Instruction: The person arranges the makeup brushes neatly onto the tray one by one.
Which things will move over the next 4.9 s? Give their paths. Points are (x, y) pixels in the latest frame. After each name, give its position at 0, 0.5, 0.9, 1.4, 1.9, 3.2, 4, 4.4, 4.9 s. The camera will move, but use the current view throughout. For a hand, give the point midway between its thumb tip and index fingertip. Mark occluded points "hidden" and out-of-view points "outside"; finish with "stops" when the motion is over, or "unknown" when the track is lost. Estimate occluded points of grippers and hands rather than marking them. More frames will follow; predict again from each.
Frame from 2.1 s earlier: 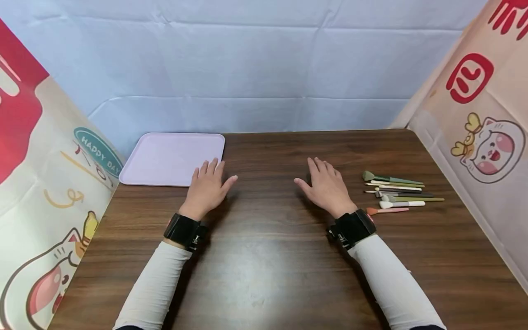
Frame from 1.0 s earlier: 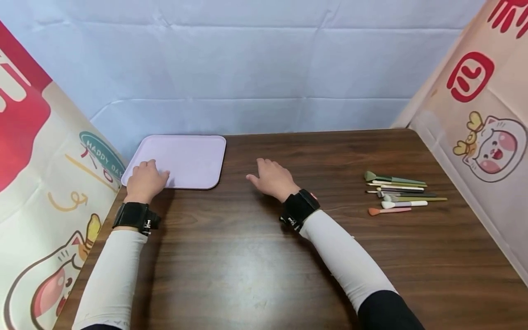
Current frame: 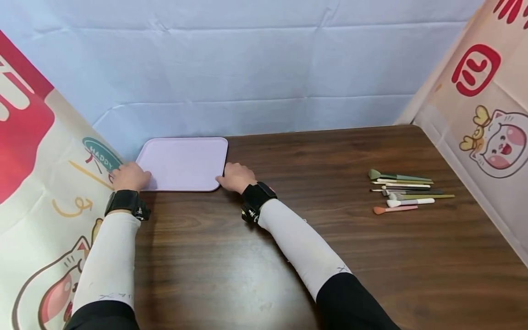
lavender plastic tray: (179, 164) (179, 164) (179, 164) (189, 165) (202, 168) (234, 175) (255, 180) (265, 181) (277, 184)
left hand: (145, 172) (141, 176) (138, 177) (144, 179) (157, 184) (191, 192) (210, 199) (216, 201) (228, 205)
right hand: (229, 178) (227, 181) (228, 184) (239, 184) (254, 188) (292, 197) (317, 202) (327, 206) (342, 207)

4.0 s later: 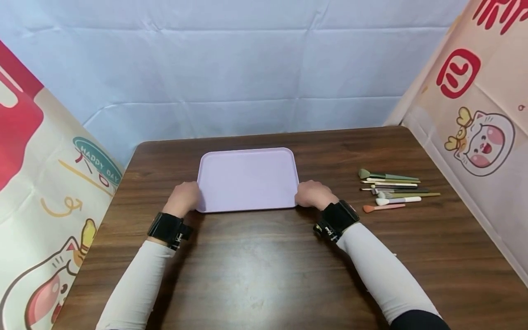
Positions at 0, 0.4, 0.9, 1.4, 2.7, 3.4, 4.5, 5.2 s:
lavender plastic tray: (248, 180) (257, 181) (269, 183) (279, 184) stops
left hand: (203, 198) (209, 201) (220, 204) (231, 205) (235, 206) stops
right hand: (309, 201) (318, 204) (333, 206) (344, 209) (365, 197) (392, 207) (393, 212) (394, 213)

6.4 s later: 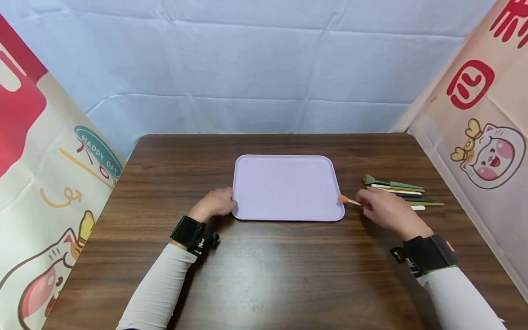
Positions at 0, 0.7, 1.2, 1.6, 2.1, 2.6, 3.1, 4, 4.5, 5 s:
pink makeup brush: (358, 204) (337, 198) (322, 193) (308, 190) (291, 188) (278, 187) (266, 187) (249, 185) (245, 183) (243, 183)
right hand: (367, 207) (343, 200) (330, 194) (317, 193) (300, 190) (287, 189) (274, 189) (256, 188) (254, 187) (251, 190)

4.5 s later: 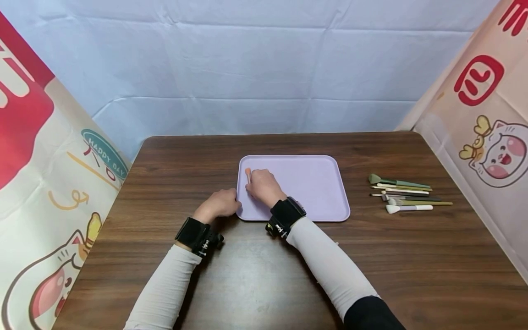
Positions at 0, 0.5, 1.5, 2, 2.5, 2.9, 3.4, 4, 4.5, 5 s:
right hand: (258, 188) (255, 191) (253, 192) (257, 188) (265, 182) (279, 183) (291, 185) (309, 185) (321, 187) (337, 188)

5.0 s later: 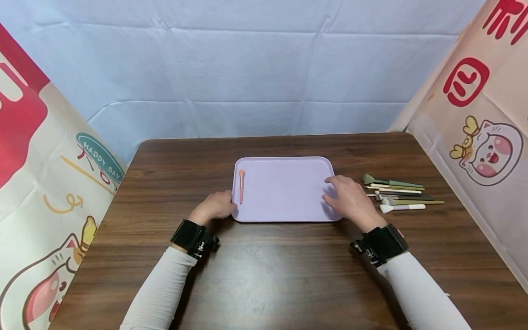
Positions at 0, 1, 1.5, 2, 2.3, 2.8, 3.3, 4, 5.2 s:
white makeup brush: (403, 207) (403, 207) (403, 207) (403, 207) (403, 207) (403, 207) (403, 207) (398, 206) (389, 203)
right hand: (331, 188) (357, 190) (368, 192) (386, 196) (393, 198) (408, 207) (415, 209) stops

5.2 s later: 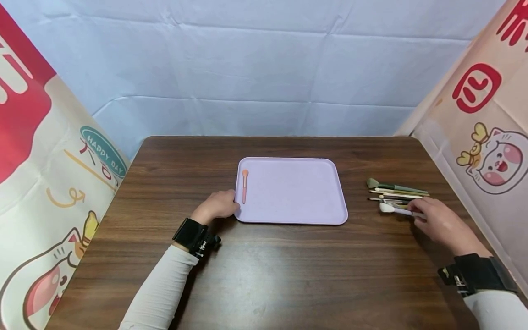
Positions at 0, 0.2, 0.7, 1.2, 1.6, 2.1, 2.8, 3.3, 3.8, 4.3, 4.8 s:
white makeup brush: (403, 212) (398, 210) (381, 204) (362, 196) (346, 192) (330, 188) (308, 184) (291, 183) (278, 182) (264, 183) (256, 184)
right hand: (417, 215) (414, 214) (398, 207) (375, 199) (358, 195) (342, 191) (320, 186) (306, 185) (291, 184) (276, 188) (266, 190)

